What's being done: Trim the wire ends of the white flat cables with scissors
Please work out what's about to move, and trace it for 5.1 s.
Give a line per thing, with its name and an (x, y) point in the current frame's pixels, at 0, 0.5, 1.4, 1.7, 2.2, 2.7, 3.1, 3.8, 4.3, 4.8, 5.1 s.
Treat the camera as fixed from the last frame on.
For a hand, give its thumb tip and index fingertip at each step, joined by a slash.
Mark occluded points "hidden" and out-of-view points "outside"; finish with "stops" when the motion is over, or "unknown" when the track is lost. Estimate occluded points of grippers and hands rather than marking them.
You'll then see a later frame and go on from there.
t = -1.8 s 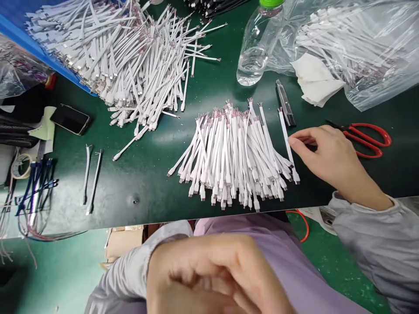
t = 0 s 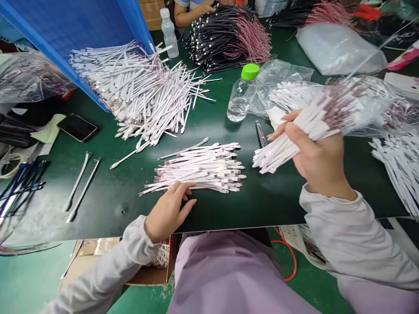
bundle of white flat cables: (308, 129) (319, 162) (292, 255) (239, 208) (236, 236) (229, 238) (238, 240) (243, 242) (246, 235) (226, 227) (227, 230)
white wiping cloth: (276, 117) (276, 117) (276, 117) (276, 117) (276, 117) (276, 117) (276, 117) (276, 117) (276, 117) (306, 123) (273, 177)
left hand: (195, 200)/(197, 189) (250, 232)/(261, 235) (308, 301)/(300, 307) (262, 237)/(262, 243) (248, 256)/(250, 240) (236, 244)/(242, 238) (233, 236)/(245, 235) (255, 275)/(264, 267) (264, 263)/(260, 272) (243, 245)/(248, 237) (238, 240)/(247, 234)
right hand: (279, 129)/(279, 124) (306, 151)/(294, 159) (324, 189)/(305, 180) (266, 256)/(270, 195) (246, 233)/(232, 216) (248, 233)/(236, 241) (249, 236)/(235, 235) (251, 248)/(244, 261) (308, 196)/(295, 185) (313, 100)/(311, 113) (266, 165)/(262, 165)

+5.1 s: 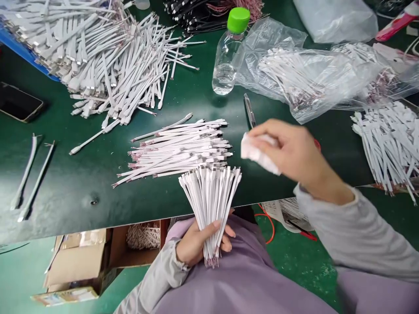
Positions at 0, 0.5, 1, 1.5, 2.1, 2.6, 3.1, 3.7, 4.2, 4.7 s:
bundle of white flat cables: (211, 211) (211, 210) (208, 210) (209, 208) (210, 211) (209, 210) (212, 214) (211, 214) (212, 212) (219, 191)
white wiping cloth: (259, 153) (237, 208) (230, 186) (213, 216) (211, 166) (214, 173) (239, 160) (237, 184) (242, 188) (256, 171)
left hand: (222, 220)/(231, 213) (221, 219)/(225, 232) (223, 219)/(224, 226) (222, 219)/(221, 225) (221, 221)/(231, 218) (220, 223)/(232, 218) (226, 235)/(234, 228) (224, 238)/(234, 223) (225, 236)/(235, 232) (242, 222)/(243, 231)
right hand: (252, 139)/(248, 139) (225, 195)/(226, 201) (226, 182)/(223, 187) (218, 207)/(211, 215) (203, 163)/(203, 167) (211, 164)/(211, 168) (229, 171)/(229, 178) (232, 191)/(234, 196) (250, 181)/(248, 185) (262, 119)/(257, 114)

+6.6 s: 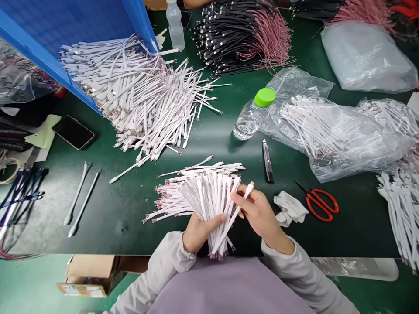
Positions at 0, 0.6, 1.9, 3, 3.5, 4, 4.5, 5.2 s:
bundle of white flat cables: (215, 208) (212, 209) (208, 212) (205, 203) (206, 206) stops
small bunch of white flat cables: hidden (236, 207) (235, 223) (248, 209) (251, 198) (241, 204) (250, 204) (260, 217)
left hand: (227, 214)/(226, 210) (227, 216)/(224, 208) (223, 210)/(222, 205) (221, 202)/(221, 200) (228, 213)/(222, 220) (231, 212)/(228, 222) (233, 217)/(231, 224) (227, 207)/(226, 207)
right hand: (231, 195)/(230, 196) (229, 193)/(227, 195) (224, 199)/(227, 204) (248, 185)/(248, 192) (236, 205)/(246, 213) (237, 201)/(245, 213) (239, 213)/(246, 220) (234, 197)/(240, 201)

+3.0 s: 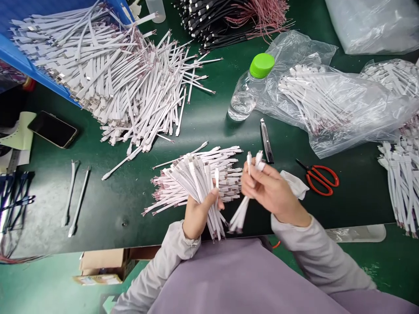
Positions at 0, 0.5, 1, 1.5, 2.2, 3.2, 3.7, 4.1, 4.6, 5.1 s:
small bunch of white flat cables: (247, 192) (250, 180) (240, 188) (249, 186) (261, 198) (235, 205) (234, 201) (232, 203) (233, 207) (234, 207)
left hand: (219, 188)/(220, 185) (226, 198)/(221, 205) (230, 197)/(228, 207) (232, 201)/(231, 208) (226, 192)/(224, 192) (222, 187)/(221, 189) (222, 186)/(221, 183) (220, 185)/(218, 179) (224, 186)/(217, 197) (226, 188)/(220, 191)
right hand: (246, 167)/(247, 174) (234, 189)/(245, 196) (235, 185)/(244, 196) (238, 197)/(246, 203) (232, 181)/(238, 185) (226, 184)/(230, 189) (223, 182)/(229, 189) (223, 181)/(226, 189) (223, 184)/(230, 191) (224, 186)/(230, 193)

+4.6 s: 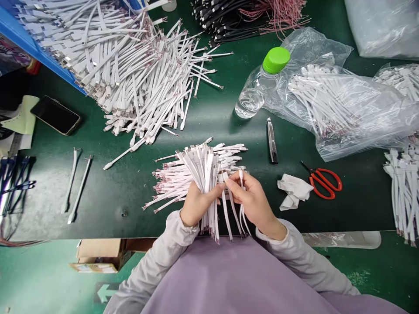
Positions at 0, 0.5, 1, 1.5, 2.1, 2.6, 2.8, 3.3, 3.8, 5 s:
bundle of white flat cables: (206, 183) (207, 183) (206, 183) (206, 184) (220, 188) (229, 190) (230, 188) (227, 185) (228, 184) (225, 192)
small bunch of white flat cables: (235, 203) (236, 204) (236, 204) (236, 204) (275, 196) (285, 200) (282, 199) (258, 201) (261, 202) (259, 199)
left hand: (228, 182)/(219, 192) (229, 184)/(223, 187) (228, 184)/(224, 184) (229, 185)/(224, 185) (240, 188)/(236, 183) (253, 193)/(243, 185) (254, 190)/(244, 184) (247, 185)/(242, 181) (249, 185)/(244, 180) (243, 191)/(239, 179)
right hand: (226, 180)/(232, 188) (227, 182)/(232, 189) (227, 183)/(232, 191) (227, 183)/(233, 191) (274, 166)/(275, 173) (290, 168)/(290, 176) (282, 171)/(284, 176) (258, 178)/(250, 181) (259, 176)/(252, 180) (249, 181)/(251, 186)

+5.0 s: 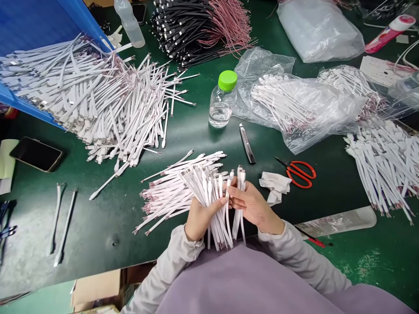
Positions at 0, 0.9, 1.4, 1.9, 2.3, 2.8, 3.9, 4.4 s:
left hand: (225, 197)/(222, 186) (221, 199)/(221, 191) (225, 202)/(223, 202) (224, 200)/(223, 201) (218, 198)/(220, 194) (218, 198)/(220, 193) (220, 200)/(217, 190) (219, 199)/(219, 196)
right hand: (226, 187)/(232, 191) (220, 190)/(222, 194) (222, 190)/(220, 192) (219, 192)/(222, 192) (224, 185)/(223, 187) (222, 187)/(230, 193) (221, 189)/(229, 192) (221, 191)/(228, 196)

